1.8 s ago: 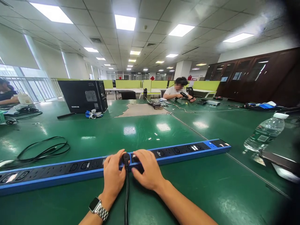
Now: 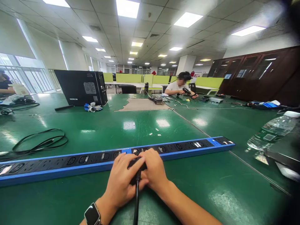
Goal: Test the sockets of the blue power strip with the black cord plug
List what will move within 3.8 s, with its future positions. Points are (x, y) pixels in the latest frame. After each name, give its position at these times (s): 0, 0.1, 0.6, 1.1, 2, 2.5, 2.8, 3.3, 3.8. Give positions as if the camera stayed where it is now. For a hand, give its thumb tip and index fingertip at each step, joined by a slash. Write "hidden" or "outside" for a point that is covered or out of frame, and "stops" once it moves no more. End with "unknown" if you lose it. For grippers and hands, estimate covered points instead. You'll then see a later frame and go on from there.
black power cord with plug: (139, 167) (135, 166) (76, 157) (92, 161) (124, 153) (125, 153) (121, 151) (127, 156) (146, 162)
left hand: (141, 174)/(142, 156) (141, 173)/(142, 157) (84, 155)/(81, 147) (98, 161)/(98, 153) (128, 153)/(126, 146) (127, 155)/(126, 146) (124, 153)/(122, 145) (131, 156)/(131, 148) (143, 159)/(145, 153)
right hand: (137, 161)/(139, 160) (133, 167)/(135, 165) (145, 153)/(145, 148) (144, 154)/(145, 149) (145, 153)/(145, 148) (145, 153)/(144, 148) (145, 152)/(144, 148) (144, 153)/(144, 148) (137, 168)/(139, 149)

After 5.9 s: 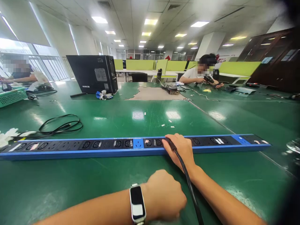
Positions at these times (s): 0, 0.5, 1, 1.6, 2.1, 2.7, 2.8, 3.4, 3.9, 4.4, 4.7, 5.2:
black power cord with plug: (171, 144) (172, 148) (172, 148) (172, 142) (167, 154) (131, 146) (135, 145) (140, 148) (93, 131) (99, 143) (106, 147) (126, 141)
right hand: (164, 141)/(165, 139) (134, 211)/(140, 202) (177, 178)/(173, 168) (163, 141)/(165, 140) (157, 150)/(157, 145) (160, 147)/(159, 143) (159, 147)/(158, 144) stops

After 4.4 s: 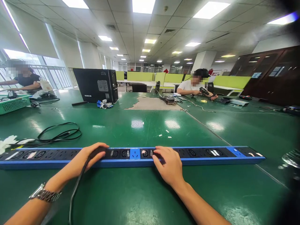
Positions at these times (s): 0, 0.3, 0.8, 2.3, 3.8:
black power cord with plug: (96, 152) (102, 156) (123, 150) (173, 149) (169, 154)
left hand: (106, 153)/(110, 148) (110, 157)/(114, 150) (130, 148)/(131, 139) (129, 161)/(127, 147) (129, 160)/(125, 146)
right hand: (154, 155)/(153, 154) (155, 154)/(153, 153) (154, 154)/(153, 153) (165, 144)/(165, 146) (164, 146)/(164, 148)

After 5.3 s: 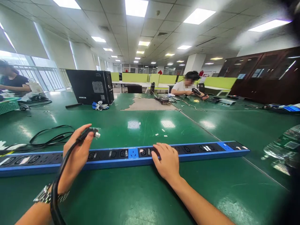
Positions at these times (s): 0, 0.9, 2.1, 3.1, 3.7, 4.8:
black power cord with plug: hidden (117, 146) (170, 148) (152, 120) (98, 156) (133, 156)
right hand: (154, 151)/(153, 147) (155, 151)/(153, 147) (161, 142)/(162, 137) (166, 162)/(170, 147) (165, 161)/(169, 147) (130, 153)/(134, 153)

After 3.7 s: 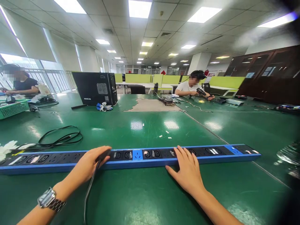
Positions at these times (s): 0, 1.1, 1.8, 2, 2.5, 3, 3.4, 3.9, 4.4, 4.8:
black power cord with plug: (102, 156) (137, 157) (174, 150) (173, 149) (175, 149) (172, 149) (171, 150) (168, 153) (172, 154) (135, 133)
left hand: (109, 158)/(111, 150) (129, 165)/(131, 148) (129, 164)/(131, 149) (130, 164)/(131, 150) (129, 164)/(130, 149) (129, 164)/(131, 149) (129, 164)/(131, 149) (130, 166)/(130, 150) (167, 155)/(172, 148) (135, 134)/(135, 129)
right hand: (169, 163)/(173, 148) (134, 154)/(137, 154) (170, 150)/(167, 146) (168, 148)/(166, 144) (168, 148)/(166, 147) (167, 148)/(165, 146) (165, 150)/(164, 148) (165, 152)/(162, 148) (169, 161)/(173, 147) (165, 163)/(173, 147)

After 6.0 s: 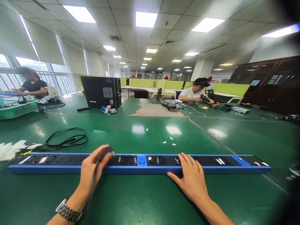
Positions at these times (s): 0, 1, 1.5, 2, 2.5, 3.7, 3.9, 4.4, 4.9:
black power cord with plug: (105, 153) (156, 156) (178, 157) (172, 159) (177, 162) (105, 157) (104, 159) (108, 158) (143, 159)
left hand: (116, 153)/(115, 146) (142, 169)/(137, 148) (141, 168)/(138, 153) (145, 169)/(140, 152) (173, 160)/(178, 157) (111, 157)/(115, 151) (111, 159)/(115, 152) (114, 159)/(117, 149) (140, 159)/(148, 152)

